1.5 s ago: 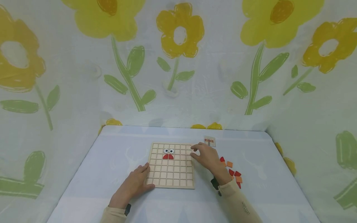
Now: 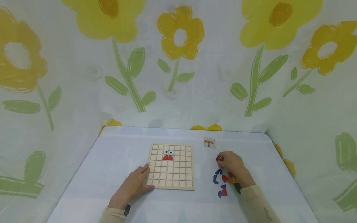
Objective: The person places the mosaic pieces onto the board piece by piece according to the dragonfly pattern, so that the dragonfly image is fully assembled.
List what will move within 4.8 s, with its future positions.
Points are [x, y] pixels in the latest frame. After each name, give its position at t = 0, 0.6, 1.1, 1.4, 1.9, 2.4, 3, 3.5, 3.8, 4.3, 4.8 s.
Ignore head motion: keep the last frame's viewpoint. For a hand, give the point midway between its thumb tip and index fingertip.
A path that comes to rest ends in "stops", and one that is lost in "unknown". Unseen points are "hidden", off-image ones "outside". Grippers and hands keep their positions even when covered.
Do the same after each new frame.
red quarter-circle tile: [220, 159] [216, 159] [211, 156] [203, 154] [183, 159] [169, 162] [164, 162] stops
right hand: [218, 163] [214, 163] [210, 159] [201, 157] [181, 161] [167, 164] [162, 164] [162, 164] [162, 164] [163, 165] [167, 164]

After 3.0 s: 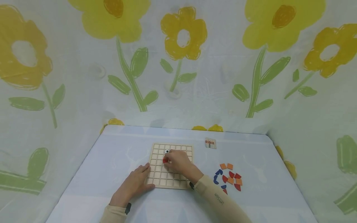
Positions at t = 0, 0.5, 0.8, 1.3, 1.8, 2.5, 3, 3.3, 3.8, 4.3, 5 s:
right hand: [163, 163] [163, 164] [163, 164] [164, 164] [168, 164] [201, 159] [229, 164] [239, 169] [244, 173] [238, 177] [236, 179]

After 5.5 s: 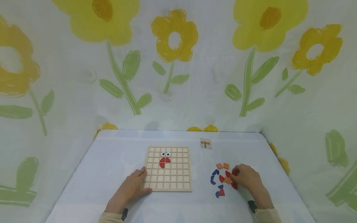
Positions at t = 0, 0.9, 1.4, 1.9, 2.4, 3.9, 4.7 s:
red quarter-circle tile: [235, 172] [223, 162] [206, 159] [191, 162] [180, 160] [168, 164] [168, 164]
right hand: [232, 177] [220, 166] [204, 163] [187, 165] [176, 162] [164, 167] [165, 168]

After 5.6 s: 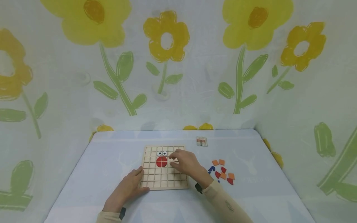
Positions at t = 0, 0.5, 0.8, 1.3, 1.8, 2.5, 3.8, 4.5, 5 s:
orange square tile: [222, 162] [222, 162] [222, 162] [222, 162] [222, 161] [221, 158] [180, 154] [172, 153] [171, 158]
right hand: [168, 163] [194, 157] [210, 157] [220, 159] [220, 164] [220, 161] [178, 156] [170, 156] [168, 160]

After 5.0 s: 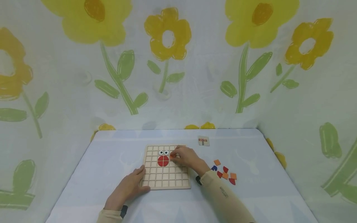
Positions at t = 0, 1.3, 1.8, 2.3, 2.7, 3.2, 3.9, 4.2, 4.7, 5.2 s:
right hand: [170, 159] [174, 154] [188, 153] [205, 153] [214, 157] [217, 162] stops

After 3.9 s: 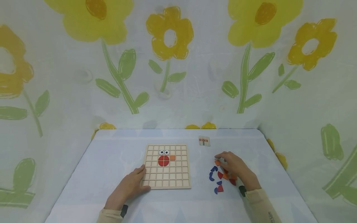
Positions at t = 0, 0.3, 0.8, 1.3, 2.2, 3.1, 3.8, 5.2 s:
orange square tile: [218, 163] [218, 163] [218, 163] [218, 161] [200, 156] [177, 158] [173, 163] [173, 163]
right hand: [217, 163] [216, 163] [217, 165] [217, 164] [199, 159] [176, 161] [171, 165] [178, 162]

